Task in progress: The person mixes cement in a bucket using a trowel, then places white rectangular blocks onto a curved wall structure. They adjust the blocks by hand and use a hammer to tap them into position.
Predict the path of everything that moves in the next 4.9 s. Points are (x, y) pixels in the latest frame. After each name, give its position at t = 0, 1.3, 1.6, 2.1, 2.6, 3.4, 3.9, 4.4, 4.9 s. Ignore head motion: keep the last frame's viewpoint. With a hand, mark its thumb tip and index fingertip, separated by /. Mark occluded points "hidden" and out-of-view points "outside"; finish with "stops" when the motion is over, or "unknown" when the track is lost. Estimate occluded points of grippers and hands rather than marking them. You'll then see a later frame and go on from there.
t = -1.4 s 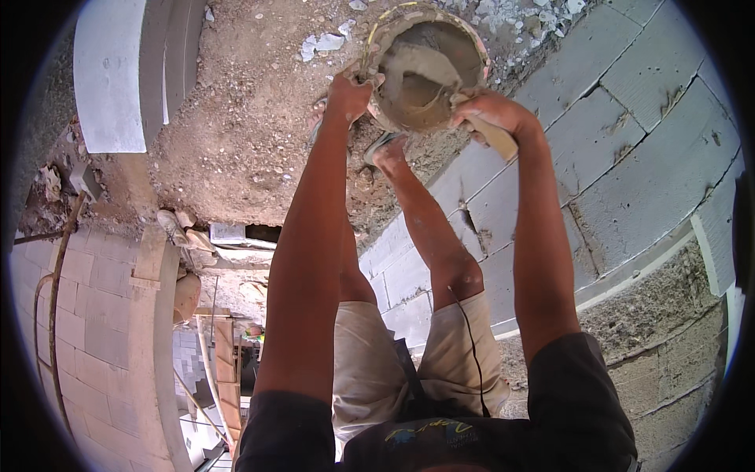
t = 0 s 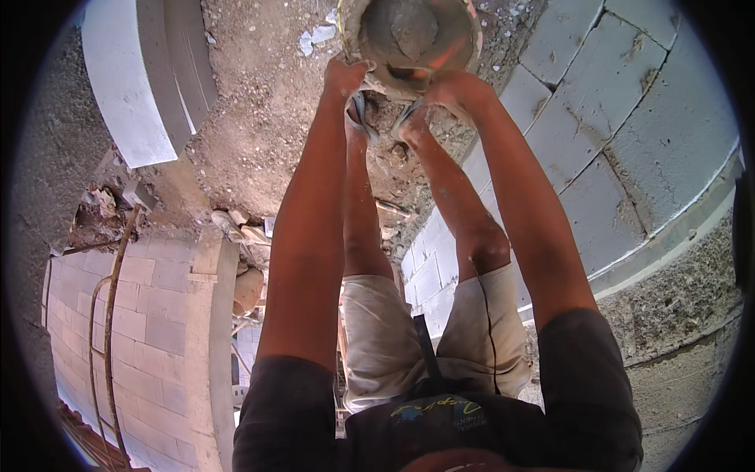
round mortar bucket: (409, 35) outside outside (538, 428) (494, 364) (468, 371) (460, 384) (519, 396) (541, 419)
wooden-handled trowel: (416, 40) (484, 461) (459, 442) (510, 398) (554, 311) (527, 288) (564, 257) (519, 332) (489, 408)
right hand: (426, 96)/(437, 88) (470, 463)/(464, 431) (465, 434)/(452, 424) (499, 401)/(486, 394) (538, 334)/(549, 301) (504, 303)/(516, 296) (545, 273)/(554, 262) (510, 351)/(519, 329) (484, 412)/(474, 403)

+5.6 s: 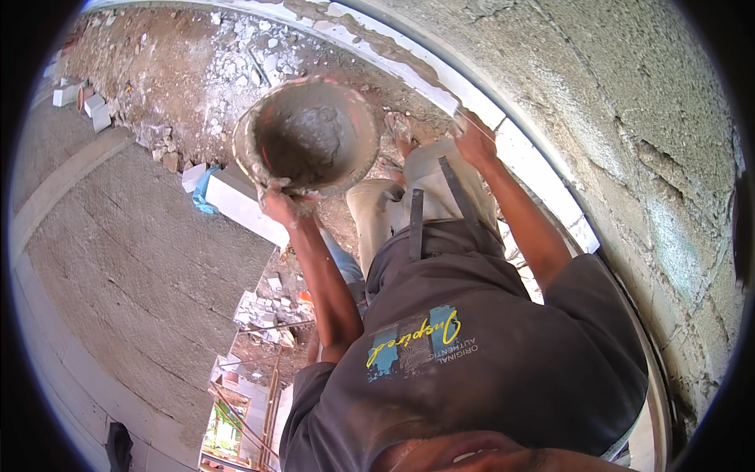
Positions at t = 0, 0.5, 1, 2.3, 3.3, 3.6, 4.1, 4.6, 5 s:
round mortar bucket: (308, 137) (285, 187) (262, 227) (247, 147) (254, 151) stops
wooden-handled trowel: (441, 97) (445, 83) (371, 30) (252, 131) (259, 143) stops
white rectangular block: (245, 206) (245, 206) (245, 206) (245, 206) (258, 202) (258, 204) (226, 191) (257, 247) (289, 268)
left hand: (280, 181)/(283, 177) (266, 234)/(271, 230) (266, 260)/(270, 257) (275, 146)/(279, 148) (295, 247)/(310, 242) (305, 248)/(319, 243) (288, 223)/(291, 211) (255, 297)/(259, 278) (233, 294)/(248, 295)
right hand: (455, 129)/(461, 114) (450, 112)/(455, 95) (377, 49)/(390, 37) (264, 129)/(262, 121) (217, 150)/(220, 147) (214, 171)/(218, 167) (191, 242)/(172, 223) (231, 271)/(214, 265) (264, 137)/(264, 128)

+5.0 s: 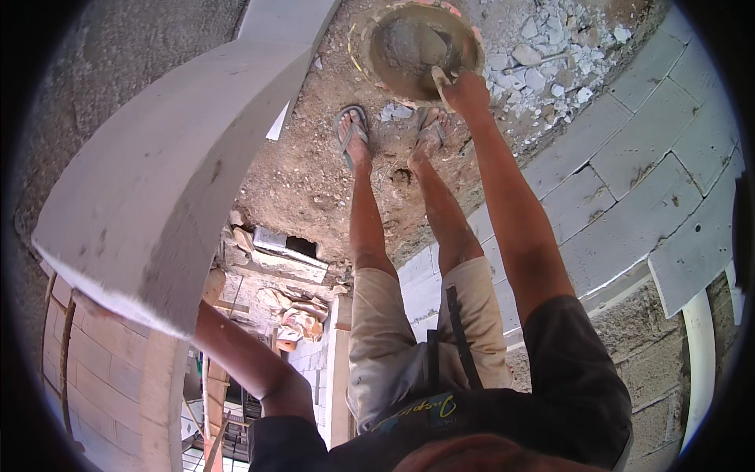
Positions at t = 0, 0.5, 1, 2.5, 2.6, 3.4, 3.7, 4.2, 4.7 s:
wooden-handled trowel: (436, 61) (479, 74) (525, 91) (409, 70) (404, 69) (470, 30) (178, 138) (436, 63) (511, 81)
white rectangular block: (177, 177) (160, 191) (159, 180) (157, 203) (157, 205) (71, 318) hidden (95, 399) hidden
left hand: (99, 282)/(102, 239) (97, 291)/(96, 252) (93, 281)/(93, 243) (80, 293)/(75, 254) (80, 292)/(75, 253) (109, 248)/(106, 188) (141, 209)/(106, 126) (148, 181)/(106, 94) (161, 149)/(127, 86)
right hand: (442, 78)/(456, 76) (459, 66)/(460, 54) (517, 132)/(522, 129) (405, 84)/(412, 86) (404, 82)/(410, 86) (535, 184)/(512, 149) outside/(257, 441) (424, 196)/(442, 161) (462, 345)/(487, 295)

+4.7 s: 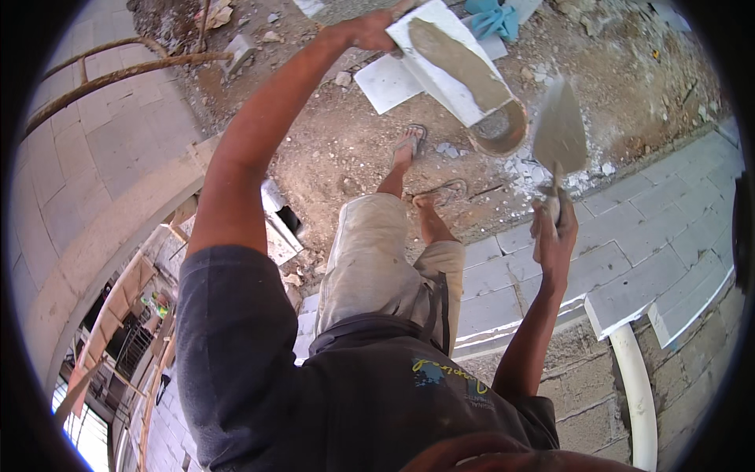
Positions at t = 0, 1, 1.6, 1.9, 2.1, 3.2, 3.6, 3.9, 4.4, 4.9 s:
wooden-handled trowel: (559, 142) (521, 123) (517, 150) (495, 138) stops
white rectangular block: (446, 68) (449, 64) (427, 63) (421, 80) (417, 85) (572, 311) (527, 405) (516, 386) (521, 353) (528, 341)
left hand: (404, 55)/(424, 13) (406, 52)/outside (387, 50)/(403, 15) (393, 45)/(405, 26) (395, 43)/(408, 27) (525, 294)/(541, 273) (509, 384)/(516, 374) (507, 375)/(518, 349) (521, 342)/(525, 324) (527, 329)/(532, 311)
right hand: (539, 206)/(544, 196) (532, 174)/(534, 171) (515, 172)/(525, 173) (448, 127)/(477, 106) (441, 106)/(459, 92) (500, 376)/(535, 364) (485, 429)/(507, 443) (486, 406)/(516, 410) (496, 366)/(527, 371) (506, 351)/(534, 358)

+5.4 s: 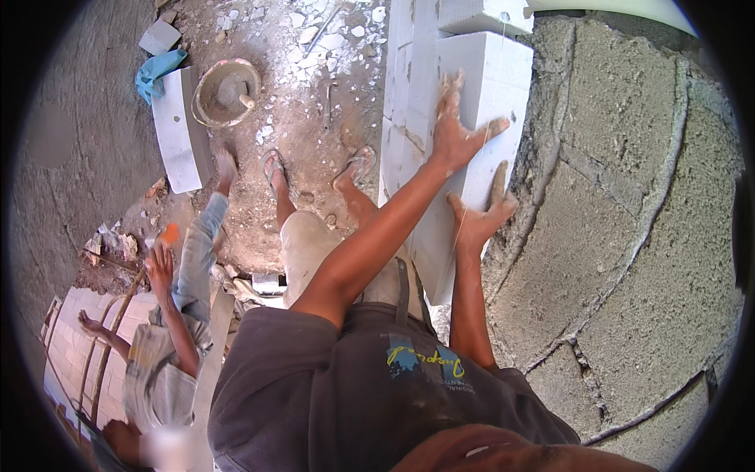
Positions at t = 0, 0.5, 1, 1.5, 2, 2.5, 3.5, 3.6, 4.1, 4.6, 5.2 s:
white rectangular block: (472, 142) (466, 141) (462, 148) (450, 182) (447, 166) (442, 170) (445, 160) (448, 161) (453, 155) (445, 167) (440, 168)
left hand: (505, 126)/(453, 76) (512, 70)/(470, 15) (503, 61)/(473, 17) (508, 54)/(482, 15) (485, 37)/(482, 25) (483, 32)/(476, 16) (488, 42)/(479, 18) (488, 41)/(480, 17) (491, 38)/(474, 17) (479, 11)/(468, 1) (487, 16)/outside
right hand: (448, 198)/(504, 165) (448, 185)/(499, 152) (440, 183)/(496, 151) (425, 246)/(483, 226) (443, 260)/(476, 252) (443, 261)/(472, 254) (443, 271)/(462, 269) (444, 273)/(460, 269) (439, 271)/(438, 270) (448, 280)/(444, 275) (436, 276)/(439, 275)

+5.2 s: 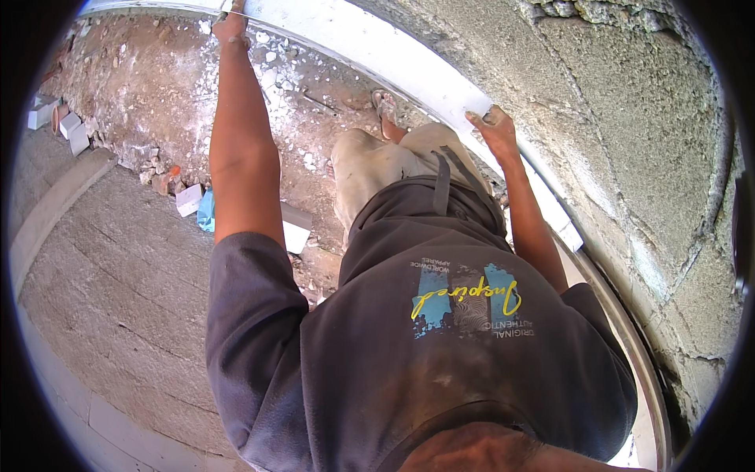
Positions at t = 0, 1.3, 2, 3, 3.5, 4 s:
white rectangular block: (377, 53) (408, 66) (372, 49) (374, 55) (372, 49) (384, 38)
left hand: outside outside outside/(234, 4) outside/(232, 6) outside/(235, 3) (263, 175)/(262, 173)
right hand: (468, 115)/(479, 113) (472, 114)/(491, 99) (463, 118)/(481, 101) (465, 117)/(478, 101) (470, 114)/(493, 98) (421, 177)/(431, 156)

